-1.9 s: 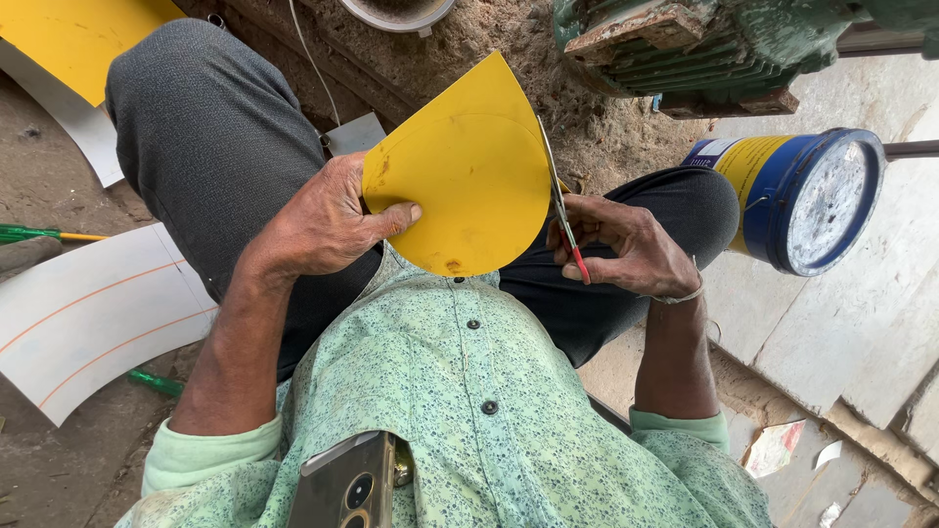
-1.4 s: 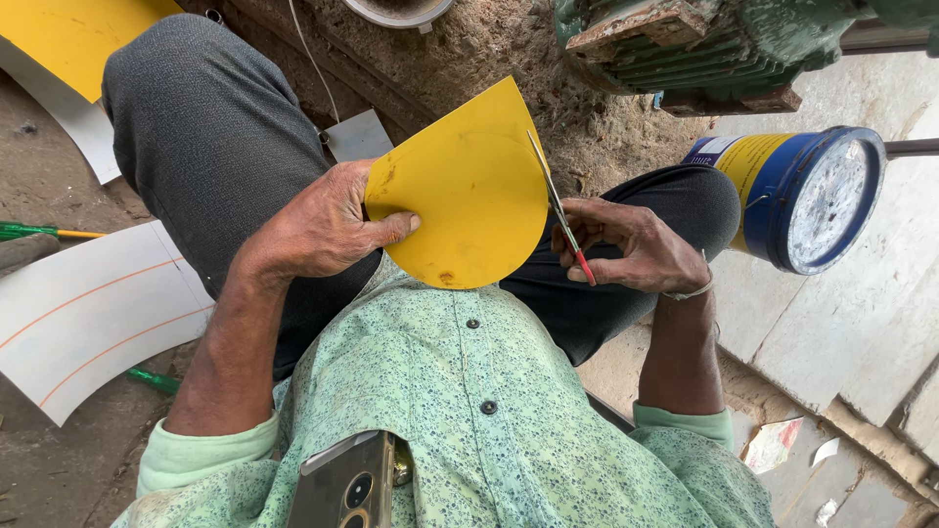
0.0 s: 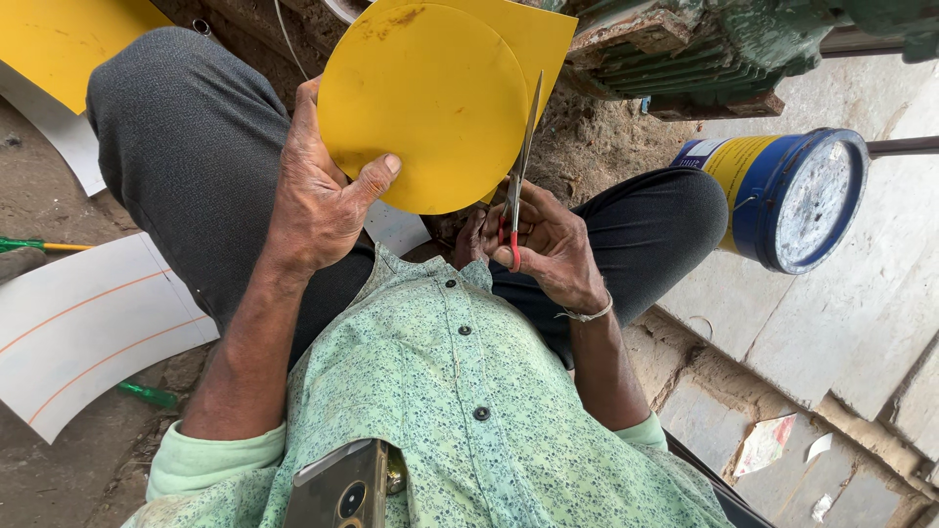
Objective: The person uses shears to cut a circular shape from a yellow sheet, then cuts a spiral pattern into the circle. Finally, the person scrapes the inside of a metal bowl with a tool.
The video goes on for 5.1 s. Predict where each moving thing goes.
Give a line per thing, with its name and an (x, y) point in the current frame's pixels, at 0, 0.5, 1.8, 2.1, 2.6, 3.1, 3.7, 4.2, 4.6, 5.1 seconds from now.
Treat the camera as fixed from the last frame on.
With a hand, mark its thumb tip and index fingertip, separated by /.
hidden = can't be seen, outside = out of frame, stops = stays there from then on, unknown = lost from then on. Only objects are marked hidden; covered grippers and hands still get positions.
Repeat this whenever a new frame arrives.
yellow sheet disc: (424, 107) (431, 118) (437, 164) (434, 169) (439, 180) (438, 187) (458, 127) (444, 100) stops
red-handled scissors: (518, 180) (527, 182) (536, 196) (538, 201) (543, 204) (543, 209) (551, 181) (525, 183) stops
left hand: (396, 161)/(360, 84) (402, 168)/(372, 88) (399, 195)/(394, 125) (398, 199)/(396, 132) (402, 207)/(403, 139) (400, 212)/(406, 142) (387, 183)/(377, 100) (399, 159)/(337, 69) (398, 161)/(350, 79) (394, 158)/(349, 74)
right hand: (497, 255)/(503, 181) (511, 260)/(514, 182) (535, 271)/(527, 197) (538, 271)/(530, 203) (547, 275)/(535, 201) (549, 277)/(536, 206) (536, 251)/(533, 181) (498, 256)/(508, 184) stops

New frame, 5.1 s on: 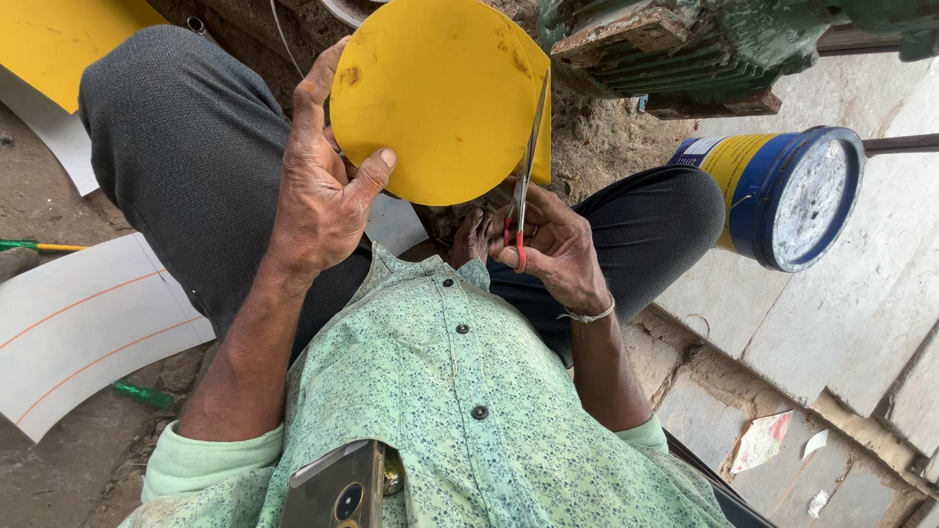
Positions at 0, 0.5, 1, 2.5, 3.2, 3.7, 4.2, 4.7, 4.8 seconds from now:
yellow sheet disc: (437, 100) (437, 103) (439, 115) (444, 143) (448, 164) (443, 173) (445, 189) (449, 201) (450, 200)
red-handled scissors: (524, 180) (526, 182) (530, 183) (544, 190) (548, 194) (546, 199) (546, 206) stops
yellow sheet offcut frame: hidden hidden hidden (388, 38) (403, 30) (398, 35) (392, 44) (399, 49) (399, 56)
left hand: (392, 155)/(347, 70) (387, 153)/(341, 66) (393, 159)/(356, 72) (397, 173)/(387, 81) (397, 188)/(401, 96) (392, 192)/(405, 100) (393, 201)/(414, 116) (397, 211)/(428, 126) (397, 211)/(430, 123)
right hand: (501, 255)/(507, 184) (505, 256)/(509, 182) (514, 260)/(515, 190) (536, 267)/(525, 200) (546, 270)/(535, 200) (548, 268)/(536, 208) (551, 272)/(536, 209) stops

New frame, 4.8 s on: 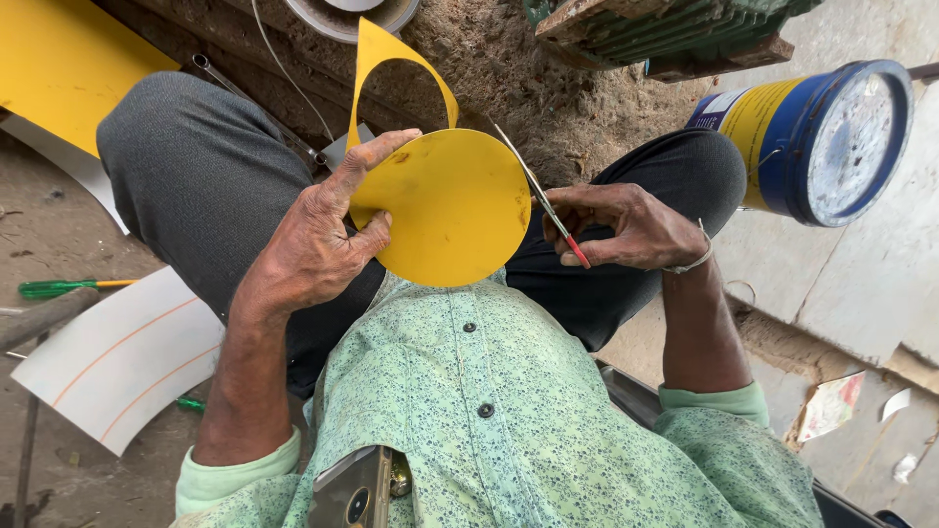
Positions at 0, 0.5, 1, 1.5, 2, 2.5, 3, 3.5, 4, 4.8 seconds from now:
yellow sheet disc: (443, 207) (441, 218) (353, 80) outside outside outside outside outside outside outside
red-handled scissors: (543, 199) (539, 199) (577, 118) (516, 144) (524, 146) (527, 144) (523, 145) (519, 144) (523, 141) (528, 135)
yellow sheet offcut frame: (396, 70) (420, 127) (398, 204) stops
left hand: (396, 225)/(409, 137) (389, 230)/(410, 144) (298, 117)/(268, 31) (281, 26)/outside outside (313, 1)/outside (268, 6)/outside (357, 50)/outside (380, 11)/outside outside
right hand: (569, 264)/(541, 195) (569, 257)/(542, 198) (544, 192)/(562, 137) (506, 206)/(525, 148) (515, 204)/(530, 148) (515, 202)/(532, 152) (510, 198)/(525, 154) (508, 200)/(524, 151) (509, 199)/(524, 152) (503, 203)/(522, 136)

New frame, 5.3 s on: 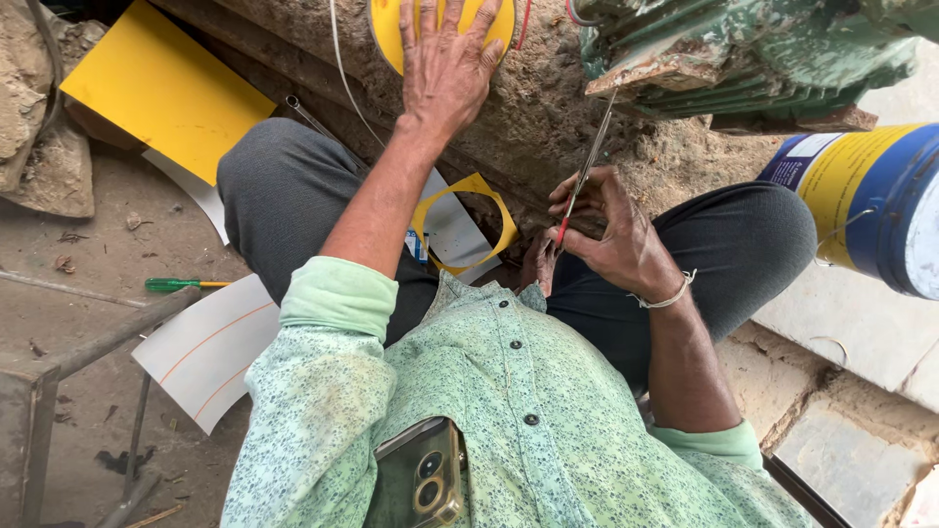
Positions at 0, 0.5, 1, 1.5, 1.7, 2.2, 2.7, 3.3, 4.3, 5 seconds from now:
yellow sheet disc: (442, 23) (445, 31) (438, 30) (440, 30) (443, 28) (440, 25) (440, 35) (441, 47) stops
red-handled scissors: (582, 176) (586, 179) (587, 174) (584, 176) (586, 177) (588, 175) (589, 177) (583, 176) (506, 138) (512, 123)
left hand: (498, 46)/outside (497, 46)/outside (501, 38)/(495, 0) (511, 30)/outside (508, 26)/outside (493, 25)/outside unknown
right hand: (552, 237)/(572, 191) (556, 237)/(578, 184) (557, 234)/(577, 187) (555, 237)/(573, 190) (554, 239)/(574, 190) (558, 235)/(578, 187) (561, 237)/(582, 182) (555, 238)/(576, 192) (499, 179)/(515, 112) (506, 160)/(520, 100)

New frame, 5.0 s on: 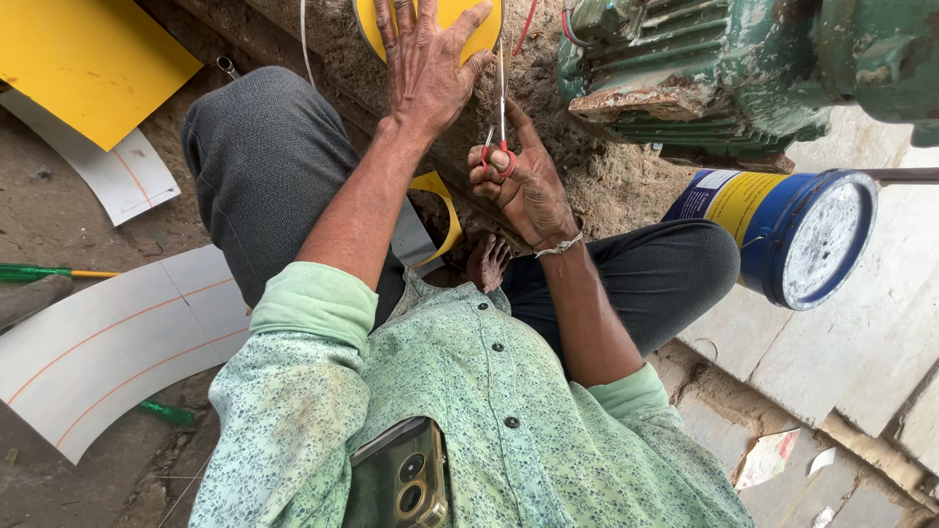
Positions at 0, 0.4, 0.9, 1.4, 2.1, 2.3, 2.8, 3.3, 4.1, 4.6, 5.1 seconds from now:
yellow sheet disc: (428, 23) (425, 27) (431, 27) (433, 25) (439, 22) (434, 25) (446, 19) (426, 89) (432, 110) (438, 119) (439, 120)
red-handled scissors: (500, 120) (495, 119) (496, 109) (497, 105) (487, 122) (480, 93) (460, 104) (454, 200) (501, 207) stops
left hand: (487, 54)/(480, 1) (485, 45)/(484, 14) (486, 50)/(496, 35) (469, 80)/(502, 27) (423, 31)/outside (406, 28)/outside (423, 11)/outside (407, 101)/(393, 89) (417, 137)/(404, 124) (425, 146)/(413, 133) (425, 147)/(415, 134)
right hand: (496, 156)/(504, 100) (492, 157)/(501, 98) (491, 153)/(506, 92) (498, 141)/(509, 88) (502, 168)/(495, 105) (507, 136)/(486, 74) (462, 152)/(465, 88) (463, 279)/(454, 186) (477, 280)/(482, 203) (477, 275)/(485, 200) (478, 272)/(487, 202)

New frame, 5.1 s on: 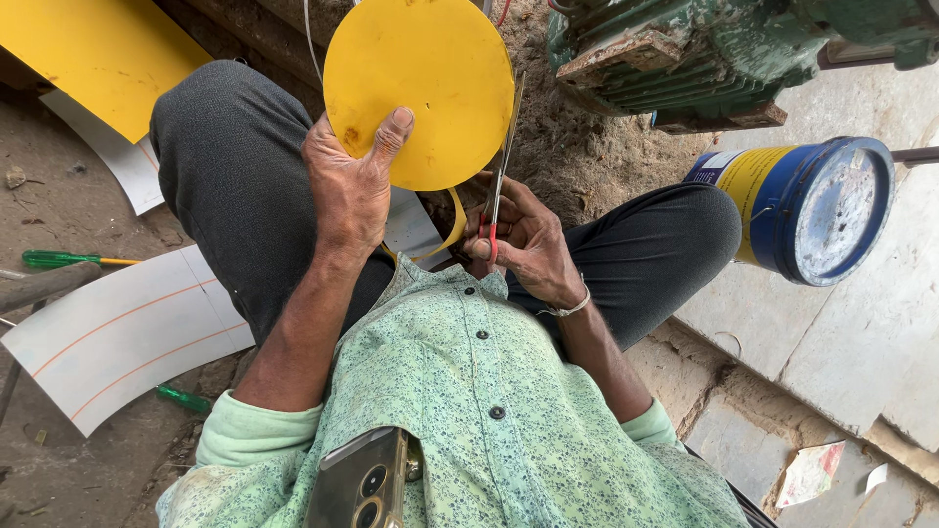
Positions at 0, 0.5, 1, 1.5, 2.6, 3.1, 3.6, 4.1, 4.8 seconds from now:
yellow sheet disc: (420, 92) (421, 94) (421, 101) (425, 106) (433, 127) (435, 138) (435, 151) (437, 164) (433, 172)
red-handled scissors: (500, 176) (504, 175) (506, 175) (509, 175) (520, 180) (525, 184) (528, 192) (516, 195) (513, 202)
left hand: (407, 119)/(399, 109) (410, 121)/(398, 109) (409, 127)/(399, 118) (411, 132)/(403, 122) (415, 148)/(407, 136) (417, 157)/(408, 140) (419, 167)/(413, 146) (421, 175)/(416, 156) (417, 184)/(405, 161)
right hand: (475, 247)/(483, 178) (479, 246)/(486, 176) (483, 249)/(488, 178) (487, 250)/(494, 176) (503, 253)/(505, 182) (515, 257)/(511, 187) (520, 265)/(516, 192) (517, 272)/(513, 191) (520, 273)/(511, 199)

